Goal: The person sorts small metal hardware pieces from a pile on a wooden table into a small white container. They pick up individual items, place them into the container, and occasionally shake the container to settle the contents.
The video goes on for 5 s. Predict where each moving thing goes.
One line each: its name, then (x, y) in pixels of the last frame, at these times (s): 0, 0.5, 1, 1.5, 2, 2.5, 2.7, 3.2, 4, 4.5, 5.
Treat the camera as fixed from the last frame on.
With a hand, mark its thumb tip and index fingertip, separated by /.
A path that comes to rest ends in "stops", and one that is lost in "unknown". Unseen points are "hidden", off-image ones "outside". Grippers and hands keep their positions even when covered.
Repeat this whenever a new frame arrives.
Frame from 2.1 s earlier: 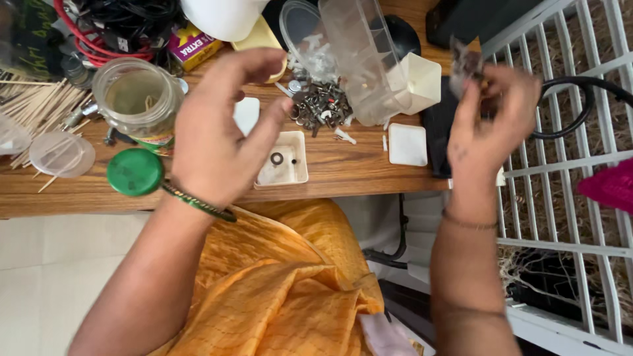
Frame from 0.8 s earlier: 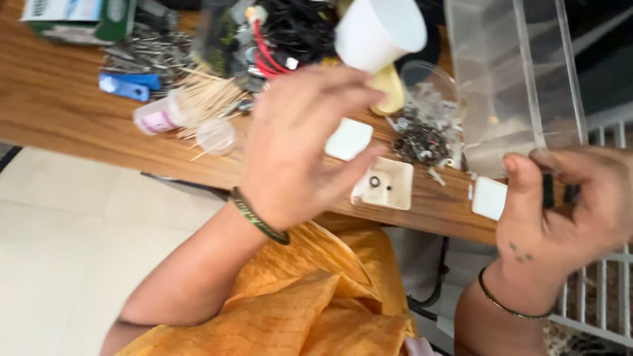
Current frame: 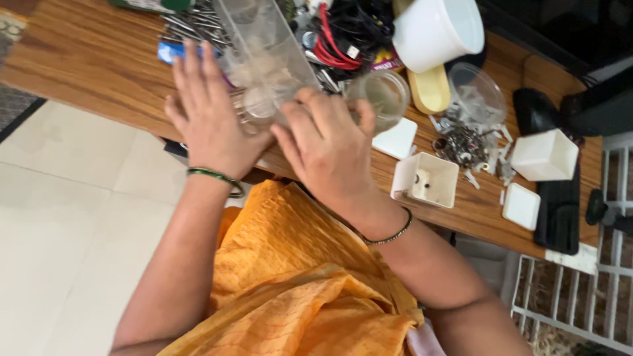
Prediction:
small white square container: (427, 180) (427, 180) (393, 153) (414, 173) (418, 173) (415, 176) (413, 177) (405, 170) (405, 170) (407, 169) (408, 176)
long clear plastic compartment tray: (263, 47) (276, 70) stops
thin metal rod: hidden hidden hidden hidden (463, 152) (420, 174) (420, 170) (393, 160) (397, 155) (399, 154) (395, 166)
left hand: (275, 125)/(203, 41) (285, 174)/(232, 86) (390, 186)/(399, 121) (406, 200)/(415, 137) (409, 199)/(416, 138) (406, 205)/(417, 140) (404, 205)/(417, 140) (401, 196)/(397, 126) (401, 197)/(405, 131) (402, 196)/(408, 134) (407, 204)/(407, 140)
right hand: (275, 126)/(287, 107) (450, 124)/(460, 123) (436, 158)/(439, 150) (435, 165)/(445, 153) (480, 155)/(482, 150) (434, 180)/(439, 172) (426, 175)/(426, 163) (424, 157)/(429, 137) (425, 169)/(428, 157) (424, 169)/(430, 159) (409, 137)/(398, 121)

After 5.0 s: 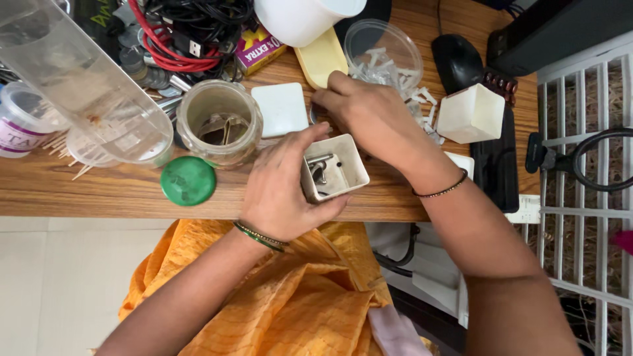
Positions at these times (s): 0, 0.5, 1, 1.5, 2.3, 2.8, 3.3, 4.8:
small white square container: (334, 168) (323, 198) (288, 204) (296, 212) (283, 211) (305, 197) (322, 159) (340, 150)
thin metal rod: (318, 159) (315, 178) (285, 188) (284, 195) (275, 195) (292, 183) hidden hidden
metal ring: (317, 197) (308, 217) (282, 226) (283, 230) (272, 231) (291, 218) hidden hidden
flat curved metal piece: (314, 112) hidden hidden hidden (286, 217) (303, 204) (315, 169) hidden
left hand: (342, 199)/(324, 126) (332, 231)/(307, 162) (304, 229)/(267, 173) (304, 236)/(273, 175) (297, 238)/(260, 177) (316, 226)/(282, 159) (334, 186)/(301, 115) (343, 183)/(319, 105)
right hand: (336, 116)/(320, 99) (340, 206)/(329, 163) (327, 220)/(324, 202) (321, 205)/(317, 186) (311, 120)/(314, 111) (309, 116)/(315, 105) (363, 126)/(370, 120) (395, 128)/(398, 115)

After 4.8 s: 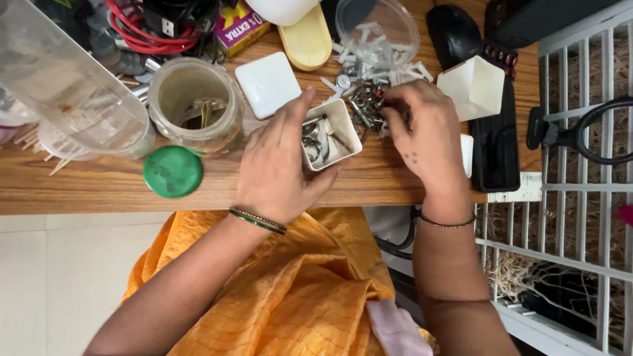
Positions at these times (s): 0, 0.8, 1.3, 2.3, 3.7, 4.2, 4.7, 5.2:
small white square container: (329, 134) (328, 134) (326, 134) (313, 128) (318, 131) (321, 131) (325, 138) (324, 141)
metal cylinder with white tip: (425, 120) (425, 120) (425, 120) (425, 120) hidden hidden (422, 117) (404, 113)
silver metal bolt: hidden hidden hidden hidden (342, 122) (323, 139) (326, 146) (325, 148)
left hand: (334, 169)/(304, 86) (333, 170)/(304, 86) (331, 170)/(301, 87) (325, 158)/(287, 82) (324, 164)/(295, 85) (329, 162)/(297, 87) (329, 170)/(307, 96) (327, 176)/(308, 95)
right hand: (388, 110)/(390, 96) (380, 115)/(381, 97) (369, 160)/(377, 140) (362, 150)/(368, 140) (358, 129)/(359, 120) (407, 130)/(409, 119) (423, 127)/(426, 115) (411, 128)/(421, 110)

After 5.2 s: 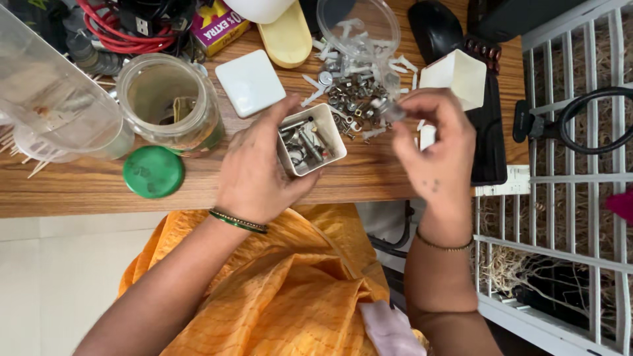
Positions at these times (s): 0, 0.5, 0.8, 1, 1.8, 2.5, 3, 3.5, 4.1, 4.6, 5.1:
small white square container: (310, 139) (309, 139) (296, 121) (296, 111) (301, 108) (304, 113) (306, 121) (310, 133) (310, 121) (317, 125) (316, 129)
metal cylinder with white tip: (388, 109) (306, 136) (292, 120) (284, 108) (291, 105) (294, 107) hidden hidden (302, 112) (314, 115) (309, 120)
white plastic wall plug: hidden hidden hidden hidden (338, 108) (312, 121) hidden hidden (490, 78) hidden hidden
left hand: (315, 174)/(290, 95) (314, 172)/(290, 95) (306, 153)/(276, 87) (304, 144)/(268, 78) (305, 146)/(281, 80) (305, 151)/(281, 83) (309, 157)/(296, 98) (294, 160)/(310, 113) (310, 156)/(290, 96) (314, 159)/(294, 96) (314, 163)/(295, 101)
right hand: (395, 123)/(404, 105) (366, 101)/(362, 92) (373, 99)/(366, 74) (362, 105)/(353, 83) (345, 103)/(348, 96) (358, 113)/(355, 103) (343, 136)/(321, 124) (324, 143)/(320, 124) (501, 80)/(509, 74) (398, 100)/(392, 83) (373, 103)/(377, 84)

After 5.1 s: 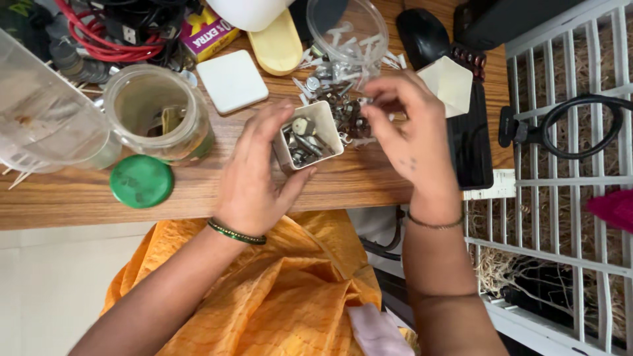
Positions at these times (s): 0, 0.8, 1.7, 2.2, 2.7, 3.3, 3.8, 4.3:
small white square container: (309, 135) (316, 135) stops
left hand: (307, 169)/(287, 108) (310, 172)/(296, 109) (316, 175)/(300, 118) (315, 175)/(292, 111) stops
right hand: (366, 109)/(369, 90) (389, 140)/(390, 129) (363, 134)/(374, 119) (372, 135)/(368, 113) (399, 117)/(402, 110) (390, 130)/(395, 122) (377, 145)/(381, 131) (377, 144)/(372, 129)

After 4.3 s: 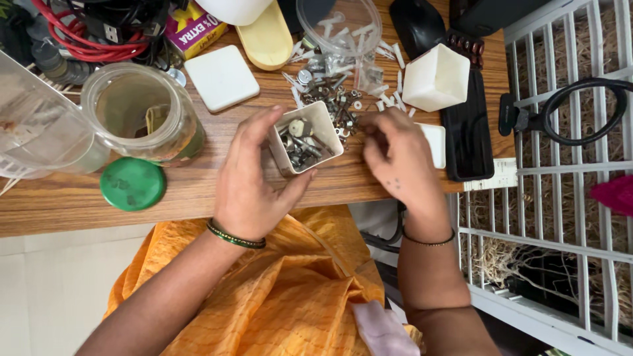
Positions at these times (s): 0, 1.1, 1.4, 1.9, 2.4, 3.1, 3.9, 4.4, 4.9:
small white square container: (307, 137) (304, 137) (308, 135) (308, 134) (302, 135) (303, 137) (300, 142) (299, 149) (307, 141)
metal cylinder with white tip: (299, 128) (295, 128) (298, 124) (298, 124) (291, 124) (294, 119) (298, 121) (307, 139) (387, 102)
left hand: (306, 171)/(275, 108) (306, 171)/(275, 110) (308, 168)/(277, 108) (308, 168)/(279, 110) (304, 166)/(275, 114) (299, 168)/(278, 120) (299, 170)/(287, 122) (299, 174)/(291, 126) (298, 174)/(281, 120)
right hand: (370, 139)/(364, 124) (344, 128)/(343, 119) (354, 122)/(358, 112) (359, 121)/(359, 113) (348, 131)/(346, 121) (349, 130)/(346, 118) (326, 153)/(316, 137) (317, 149)/(318, 132) (402, 104)/(387, 89)

